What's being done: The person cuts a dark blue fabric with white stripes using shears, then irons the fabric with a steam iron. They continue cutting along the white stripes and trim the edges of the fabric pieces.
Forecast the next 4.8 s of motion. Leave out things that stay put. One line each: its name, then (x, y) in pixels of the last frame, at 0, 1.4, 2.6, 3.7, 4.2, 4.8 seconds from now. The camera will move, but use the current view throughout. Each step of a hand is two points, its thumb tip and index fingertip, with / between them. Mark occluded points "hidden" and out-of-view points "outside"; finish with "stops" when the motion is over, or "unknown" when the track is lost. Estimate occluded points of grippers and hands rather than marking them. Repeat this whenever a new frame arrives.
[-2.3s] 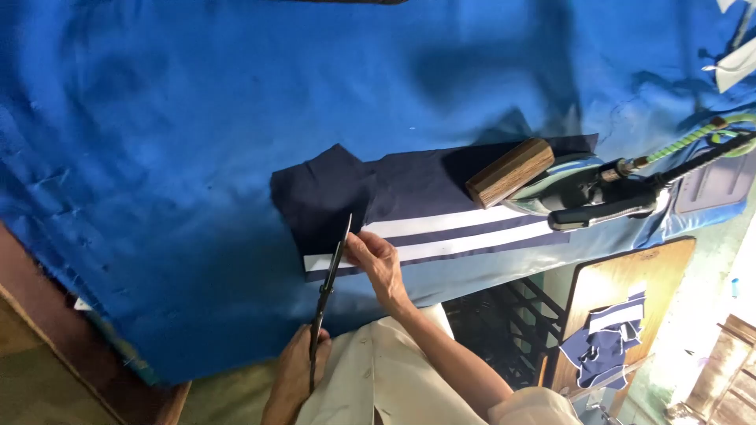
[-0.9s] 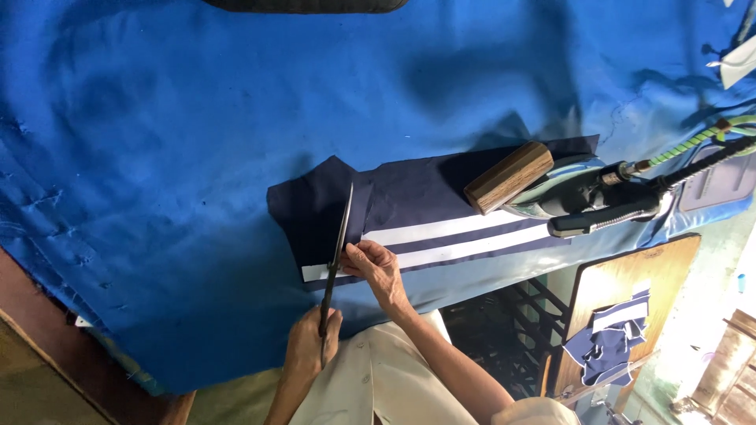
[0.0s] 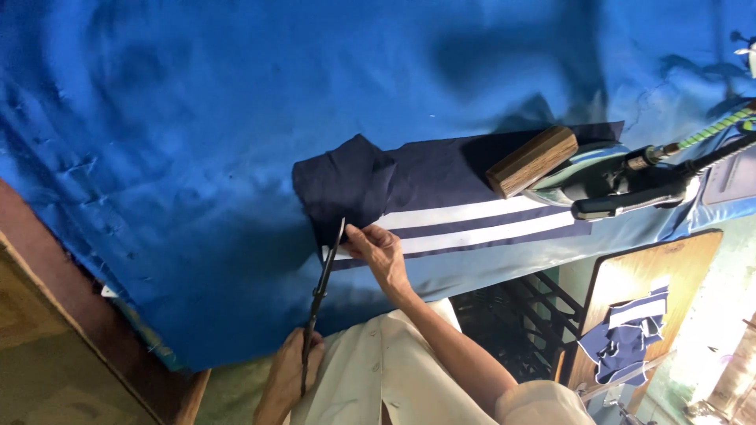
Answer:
large metal tailor's shears: (320, 292) (322, 285) (331, 250) (311, 298) (303, 271) (308, 259)
left hand: (320, 344)/(322, 342) (322, 330)/(319, 349) (339, 293)/(335, 298) (311, 349)/(313, 348) (302, 318)/(305, 327) (313, 305)/(310, 312)
right hand: (350, 229)/(349, 241) (353, 230)/(356, 244) (352, 230)/(357, 244) (347, 231)/(346, 251) (328, 242)/(324, 249) (330, 242)/(323, 247)

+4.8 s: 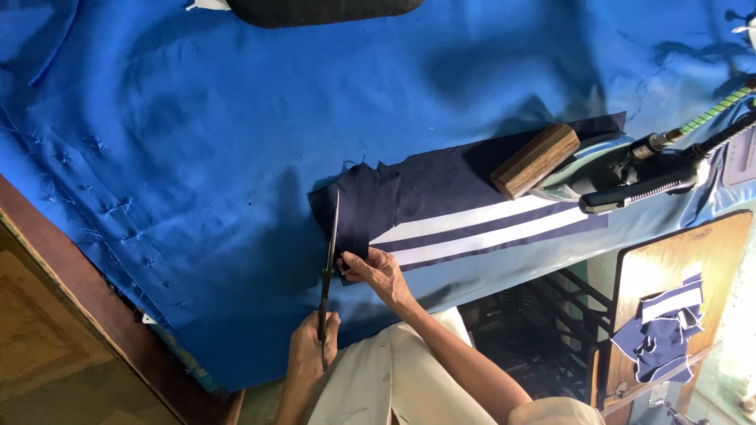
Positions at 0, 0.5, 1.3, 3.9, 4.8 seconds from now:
large metal tailor's shears: (327, 274) (329, 267) (255, 255) (243, 264) (237, 291)
small navy fabric piece: (361, 210) (367, 210) (370, 198) (688, 375) hidden
angular navy fabric scrap: hidden hidden (257, 197) (188, 180) (188, 180)
left hand: (336, 317)/(333, 325) (340, 307)/(322, 337) (282, 314)/(260, 310) (270, 315)/(253, 306) (237, 333)/(221, 340)
right hand: (345, 255)/(340, 261) (348, 254)/(344, 266) (372, 219)/(386, 240) (674, 382)/(683, 379) (372, 317)/(362, 317)

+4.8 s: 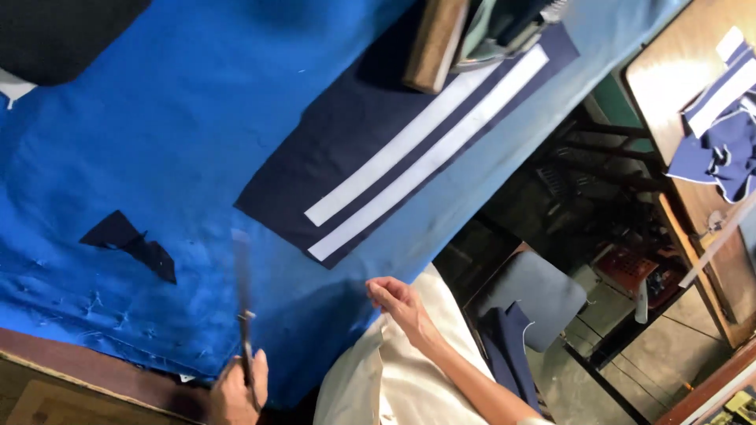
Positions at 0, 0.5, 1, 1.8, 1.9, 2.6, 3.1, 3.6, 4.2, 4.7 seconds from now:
large metal tailor's shears: (244, 319) (271, 327) (277, 315) (277, 311) (277, 311) (284, 306) (289, 304) (302, 294) (309, 289) (308, 290)
navy fabric with two white stripes: (378, 148) (378, 148) (360, 159) (361, 163) (361, 164) (362, 163) (364, 159) stops
left hand: (261, 354)/(253, 366) (245, 367)/(237, 383) (247, 349)/(239, 362) (248, 343)/(238, 355) (249, 344)/(241, 355) (257, 339)/(248, 352) (262, 338)/(256, 349) (279, 326)/(271, 339) (287, 322)/(280, 333) (286, 328)/(276, 340)
right hand: (372, 282)/(365, 287) (344, 277)/(334, 277) (339, 270)/(332, 271) (338, 271)/(332, 274) stops

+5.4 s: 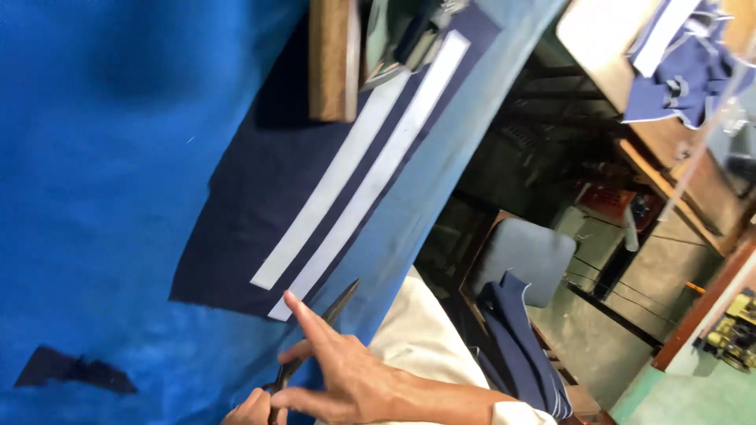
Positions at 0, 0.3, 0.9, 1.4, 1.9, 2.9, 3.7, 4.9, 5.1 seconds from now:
large metal tailor's shears: (300, 352) (332, 311) (366, 256) (355, 294) (366, 249) (368, 244) (373, 249) (385, 227) (386, 224)
navy fabric with two white stripes: (313, 183) (313, 183) (322, 167) (324, 163) (324, 166) (330, 164) stops
left hand: (271, 408)/(270, 414) (324, 353)/(323, 370) (365, 294)/(358, 304) (357, 333)/(355, 345) (363, 283)/(358, 296) (362, 277)/(357, 297) (372, 284)/(371, 293) (379, 257)/(375, 273) (382, 253)/(378, 270)
right hand: (286, 394)/(299, 293) (407, 244)/(399, 240) (439, 170)/(425, 169) (446, 159)/(433, 157) (443, 159)/(429, 160) (445, 155)/(432, 155) (440, 140)/(432, 144) (441, 145)/(432, 152) (441, 144)/(433, 151)

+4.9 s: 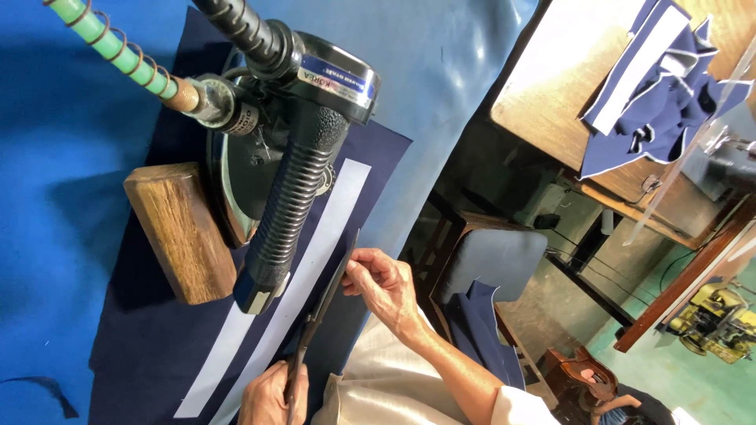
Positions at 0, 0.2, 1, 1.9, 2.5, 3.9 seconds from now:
large metal tailor's shears: (312, 322) (312, 321) (324, 300) (335, 273) (338, 261) outside
navy fabric with two white stripes: (219, 313) (220, 314) (219, 316) (219, 318) (217, 321) (199, 354)
left hand: (303, 367)/(302, 381) (304, 365)/(305, 377) (318, 350)/(315, 356) (328, 328)/(324, 337) (333, 316)/(328, 329) outside
right hand: (350, 263)/(344, 264) (350, 263)/(345, 263) (352, 265)/(347, 267) (352, 267)/(347, 270) (353, 267)/(348, 270) outside

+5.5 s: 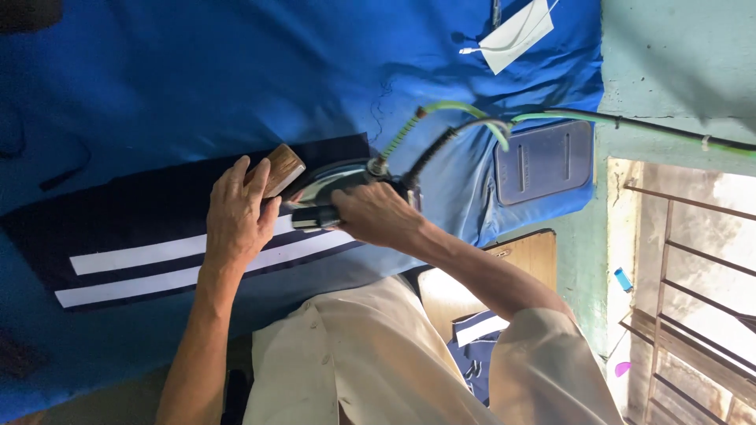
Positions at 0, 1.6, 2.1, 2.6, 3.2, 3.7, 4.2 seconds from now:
steam iron: (352, 195) (539, 183) stops
wooden block: (272, 175) (89, 165) stops
small white pointed template: hidden outside outside outside (379, 198) (384, 240) (370, 221)
white charging cable: (514, 40) (541, 21) outside outside outside hidden hidden
right hand: (337, 227)/(346, 213) (515, 11)/(559, 24) outside outside (376, 199)/(375, 206) (386, 232)/(387, 216) (401, 227)/(405, 209)

